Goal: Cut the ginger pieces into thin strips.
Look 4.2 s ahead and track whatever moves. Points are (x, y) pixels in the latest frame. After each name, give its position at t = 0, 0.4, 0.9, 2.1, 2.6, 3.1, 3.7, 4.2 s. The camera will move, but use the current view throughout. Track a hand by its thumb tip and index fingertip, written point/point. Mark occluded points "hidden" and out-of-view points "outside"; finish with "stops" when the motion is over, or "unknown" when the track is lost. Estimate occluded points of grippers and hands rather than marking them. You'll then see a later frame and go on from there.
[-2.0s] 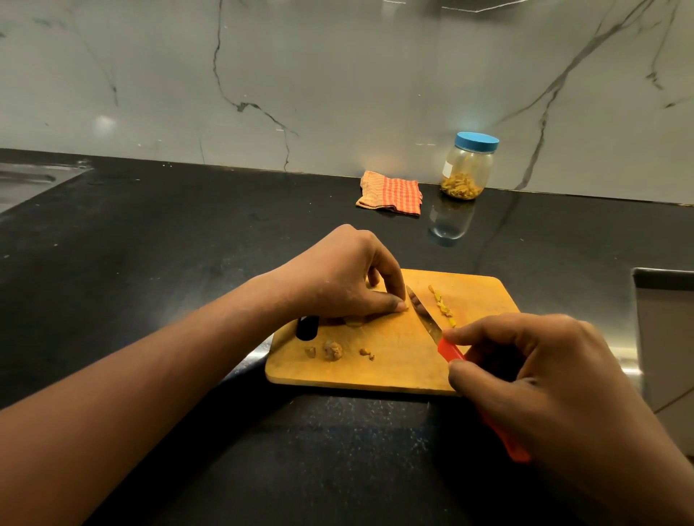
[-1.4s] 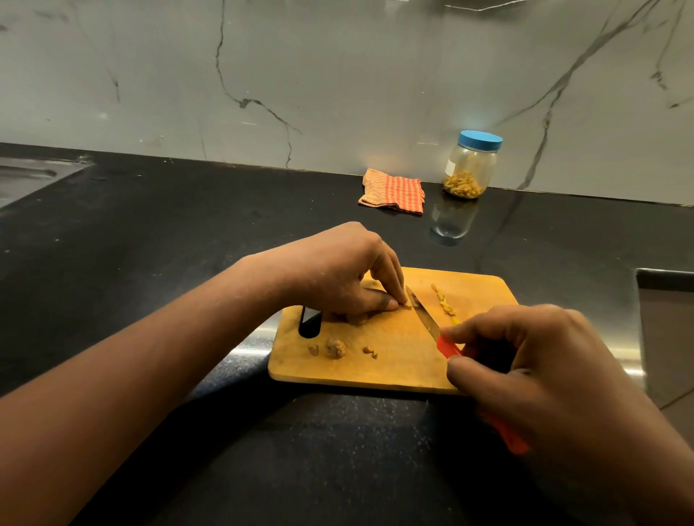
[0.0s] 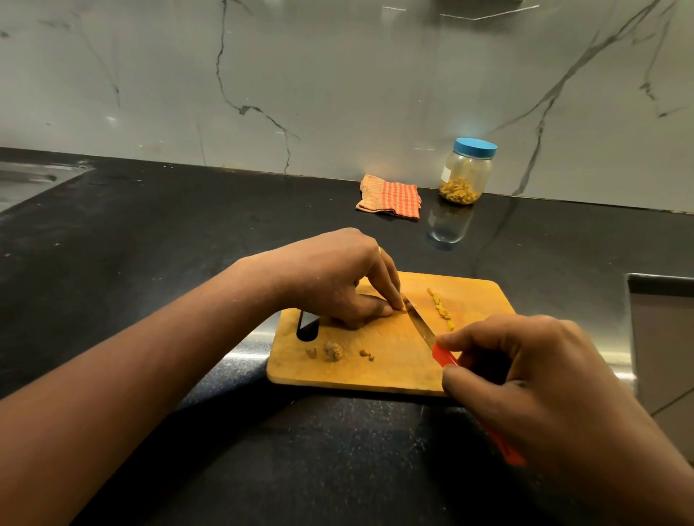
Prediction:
red-handled knife: (444, 355) (436, 350) (457, 358) (430, 344) (458, 358) (438, 371) (434, 368) (456, 358)
ginger slice: hidden hidden hidden hidden hidden (352, 322) (357, 319) (385, 308)
left hand: (391, 307)/(408, 305) (391, 306)/(407, 305) (392, 307)/(407, 303) (389, 307)/(406, 304) (390, 303)/(402, 300) (376, 310)/(376, 300) (361, 325)/(369, 315) (387, 309)/(390, 298)
right hand: (441, 378)/(421, 346) (422, 357)/(411, 330) (449, 380)/(432, 354) (413, 347)/(404, 322) (451, 382)/(434, 353) (434, 392)/(418, 373) (431, 388)/(415, 363) (452, 377)/(441, 355)

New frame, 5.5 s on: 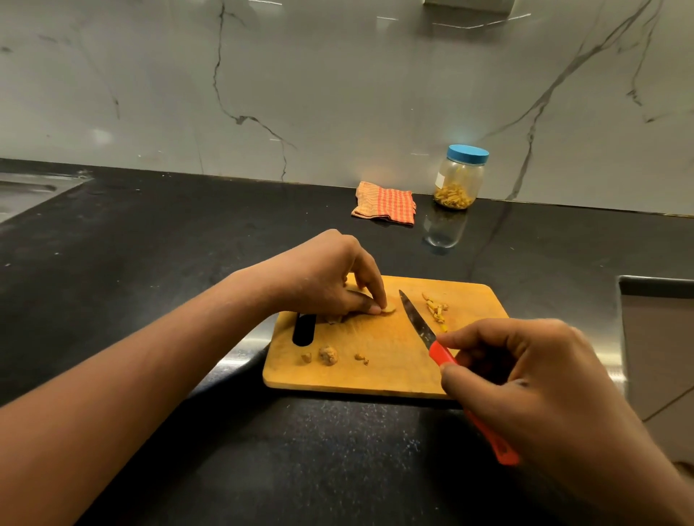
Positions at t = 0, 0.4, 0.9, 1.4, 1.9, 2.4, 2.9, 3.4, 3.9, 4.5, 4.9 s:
red-handled knife: (442, 356) (432, 348) (427, 349) (424, 356) (437, 335) (437, 353) (424, 350) (419, 346) (426, 357) (422, 354) (420, 352)
right hand: (437, 377)/(428, 357) (425, 371)/(419, 356) (417, 373)/(411, 358) (404, 361)/(394, 340) (429, 358)/(419, 338) (429, 381)/(417, 362) (411, 368)/(402, 345) (406, 356)/(398, 339) (418, 377)/(403, 354) (412, 376)/(400, 349) (408, 368)/(398, 342)

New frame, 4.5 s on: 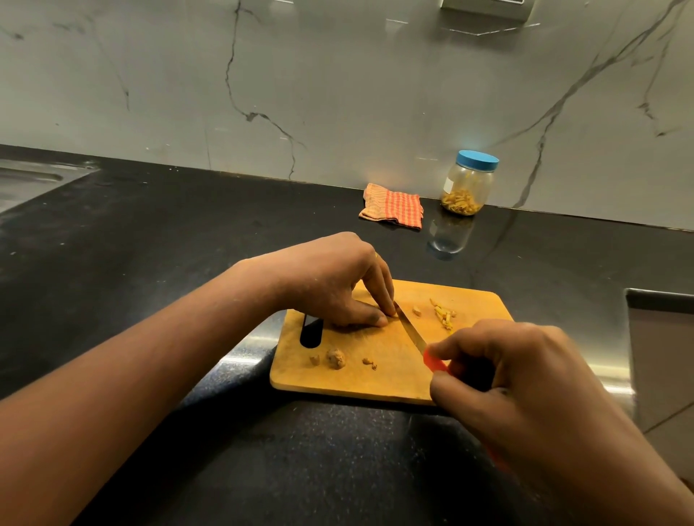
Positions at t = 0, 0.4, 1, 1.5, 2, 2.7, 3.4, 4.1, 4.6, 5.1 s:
red-handled knife: (435, 361) (433, 360) (427, 354) (448, 365) (430, 360) (448, 369) (424, 358) (441, 360) (421, 356) (417, 349)
right hand: (425, 384)/(412, 355) (421, 375)/(410, 348) (417, 360)/(406, 340) (438, 384)/(425, 363) (417, 370)/(408, 343) (438, 390)/(425, 367) (407, 363)/(401, 339) (427, 371)/(420, 350) (405, 363)/(401, 336) (394, 342)/(388, 317)

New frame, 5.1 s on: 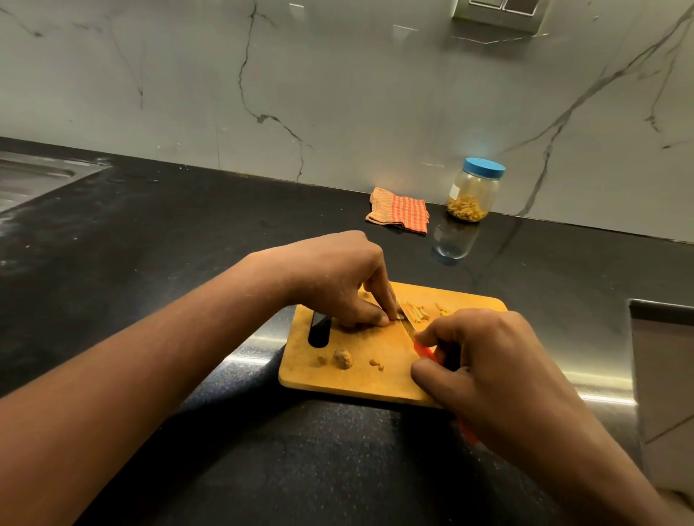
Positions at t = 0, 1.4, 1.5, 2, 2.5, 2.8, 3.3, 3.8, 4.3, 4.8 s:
red-handled knife: (425, 351) (427, 358) (427, 357) (437, 367) (437, 370) (451, 377) (451, 381) (437, 363) (439, 361) (445, 354)
ginger slice: hidden hidden hidden hidden hidden hidden (364, 309) (365, 312) (370, 307) (387, 283)
left hand: (389, 315)/(398, 311) (386, 318)/(396, 312) (386, 319)/(395, 312) (391, 318)/(397, 311) (407, 314)/(398, 310) (399, 311)/(395, 307) (363, 313)/(375, 306) (367, 305)/(376, 306) (372, 298)/(382, 296) (387, 284)/(387, 279)
right hand: (403, 344)/(397, 320) (419, 359)/(408, 338) (416, 358)/(407, 340) (426, 368)/(417, 343) (428, 372)/(419, 349) (446, 389)/(434, 364) (446, 399)/(434, 376) (435, 382)/(423, 363) (437, 380)/(429, 359) (442, 372)/(438, 349)

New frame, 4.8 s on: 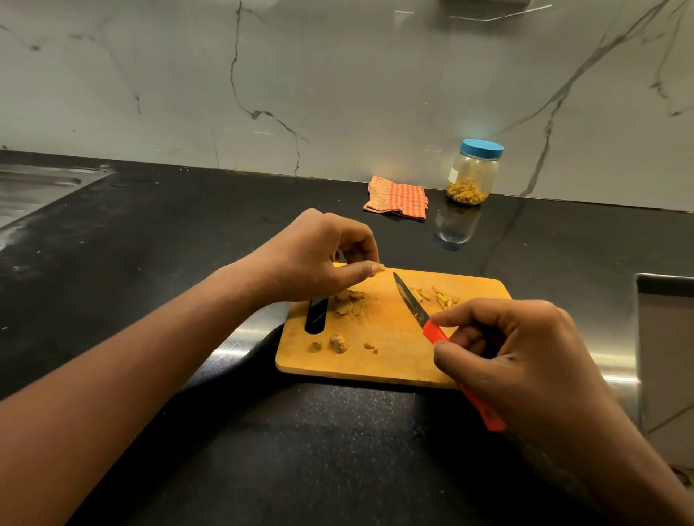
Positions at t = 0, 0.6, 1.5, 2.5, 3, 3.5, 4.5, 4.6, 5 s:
red-handled knife: (435, 333) (441, 335) (439, 338) (431, 334) (449, 338) (438, 338) (446, 353) (450, 350) (434, 339)
ginger slice: (380, 268) (395, 292) (396, 298) stops
left hand: (379, 269)/(380, 264) (402, 291)/(401, 283) (396, 293)/(400, 283) (404, 295)/(407, 291) stops
right hand: (433, 351)/(427, 329) (435, 353)/(430, 327) (434, 355)/(427, 330) (421, 338)/(410, 318) (446, 355)/(433, 338) (431, 351)/(418, 328) (436, 366)/(424, 342) (438, 364)/(427, 338) (424, 354)/(415, 332)

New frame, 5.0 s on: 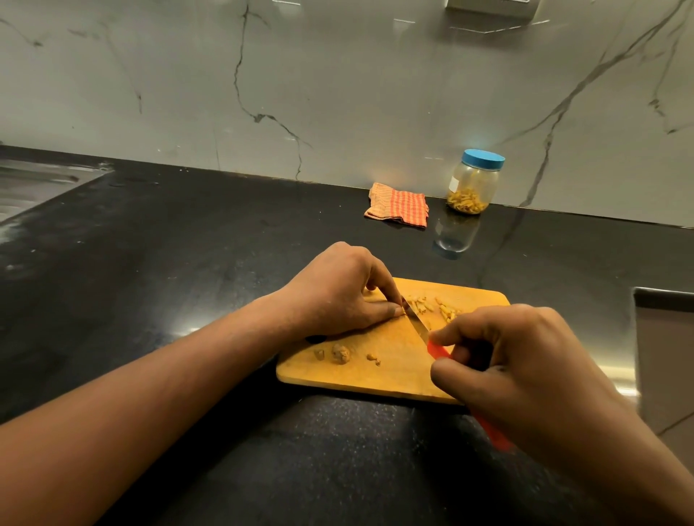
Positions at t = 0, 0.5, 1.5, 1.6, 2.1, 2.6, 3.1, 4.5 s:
red-handled knife: (438, 350) (436, 348) (453, 367) (460, 366) (462, 338) (436, 346) (430, 347) (430, 346)
left hand: (406, 306)/(409, 302) (404, 304)/(407, 300) (404, 305)/(405, 301) (405, 304)/(404, 302) (401, 305)/(405, 303) (393, 308)/(406, 304) stops
right hand: (428, 365)/(419, 343) (426, 361)/(416, 336) (443, 384)/(428, 360) (451, 392)/(433, 363) (457, 359)/(448, 344) (431, 365)/(420, 345) (423, 365)/(413, 341) (419, 356)/(412, 333)

